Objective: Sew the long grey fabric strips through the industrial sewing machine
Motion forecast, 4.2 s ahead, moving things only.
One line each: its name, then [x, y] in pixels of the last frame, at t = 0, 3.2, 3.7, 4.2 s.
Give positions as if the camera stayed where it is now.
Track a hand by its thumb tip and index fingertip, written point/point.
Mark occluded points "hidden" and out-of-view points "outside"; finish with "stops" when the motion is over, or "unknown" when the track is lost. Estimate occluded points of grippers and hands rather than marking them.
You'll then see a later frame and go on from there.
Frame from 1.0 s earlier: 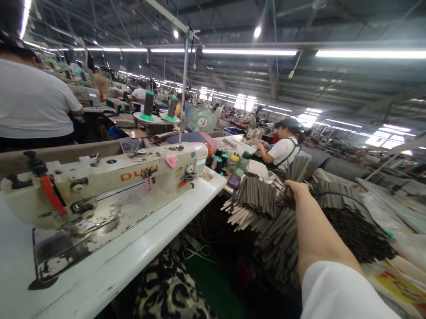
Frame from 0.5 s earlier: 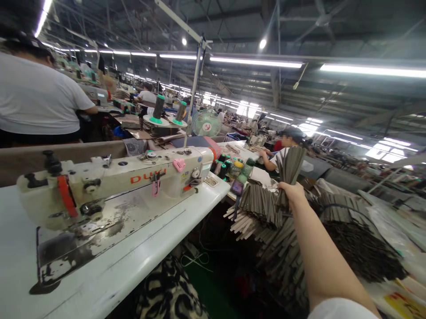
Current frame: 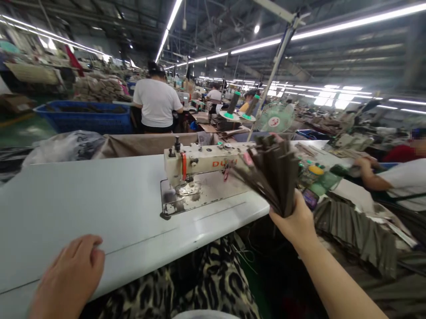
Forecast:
bundle of grey fabric strips: [274, 175] [229, 192] stops
bundle of grey fabric strips: hidden [410, 227] [310, 214] [226, 238]
right hand: [274, 205]/[283, 186] [389, 217]/[393, 219] [299, 223]/[294, 224] [215, 259]/[220, 278]

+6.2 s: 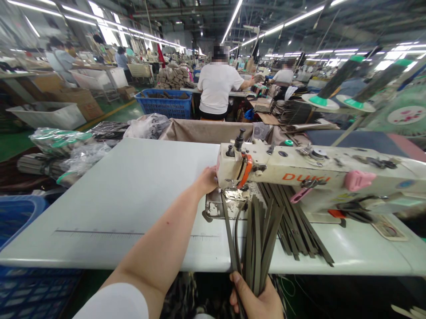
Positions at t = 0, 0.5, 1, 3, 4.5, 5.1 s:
bundle of grey fabric strips: [256, 257] [257, 258] [258, 257] [265, 259] [265, 220] [265, 220]
pink thread snips: [301, 194] [301, 194] [301, 194] [301, 194] [301, 193] [205, 264]
single grey fabric strip: hidden hidden [208, 157] [205, 211] [188, 208] [170, 198]
single grey fabric strip: [229, 235] [229, 235] [228, 231] [210, 226] [201, 229] [190, 221]
right hand: [232, 266]/[237, 275] [233, 266]/[239, 273] [233, 266]/[239, 270] [254, 285]/[250, 292] [294, 200]/[303, 201] [206, 261]/[206, 268]

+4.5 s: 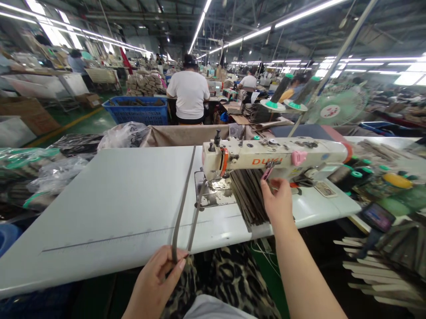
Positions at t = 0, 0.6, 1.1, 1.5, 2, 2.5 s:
pink thread snips: [268, 173] [204, 236] [172, 254] [177, 245] [206, 213] [203, 213]
single grey fabric strip: [182, 202] [166, 194] stops
single grey fabric strip: [196, 217] [186, 212] [185, 214] [176, 185] stops
left hand: [182, 258]/[184, 260] [159, 258]/[159, 260] [160, 263]/[161, 262] [158, 259]/[159, 261] [160, 272]/[159, 265] [149, 281]/[151, 257]
right hand: [263, 179]/[270, 179] [204, 235]/[205, 243] [175, 246]/[181, 264] [178, 238]/[185, 255] [206, 213]/[211, 223] [205, 213]/[208, 223]

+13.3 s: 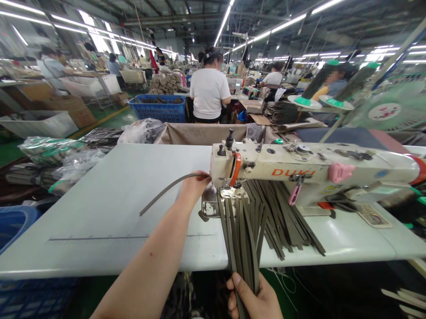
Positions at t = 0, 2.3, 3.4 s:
single grey fabric strip: [170, 186] [221, 269] [216, 271]
single grey fabric strip: [224, 230] [213, 222] [213, 222]
left hand: [209, 177]/[209, 178] outside/[211, 312] [214, 185]/[220, 181]
right hand: [233, 269]/[232, 282] [232, 275]/[237, 285] [228, 262]/[234, 272]

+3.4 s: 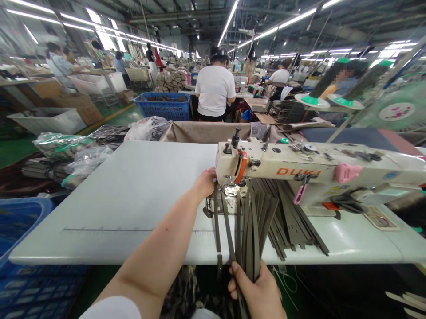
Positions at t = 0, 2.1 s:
bundle of grey fabric strips: [249, 248] [251, 257]
right hand: [232, 257]/[237, 267] [242, 274]/[240, 284]

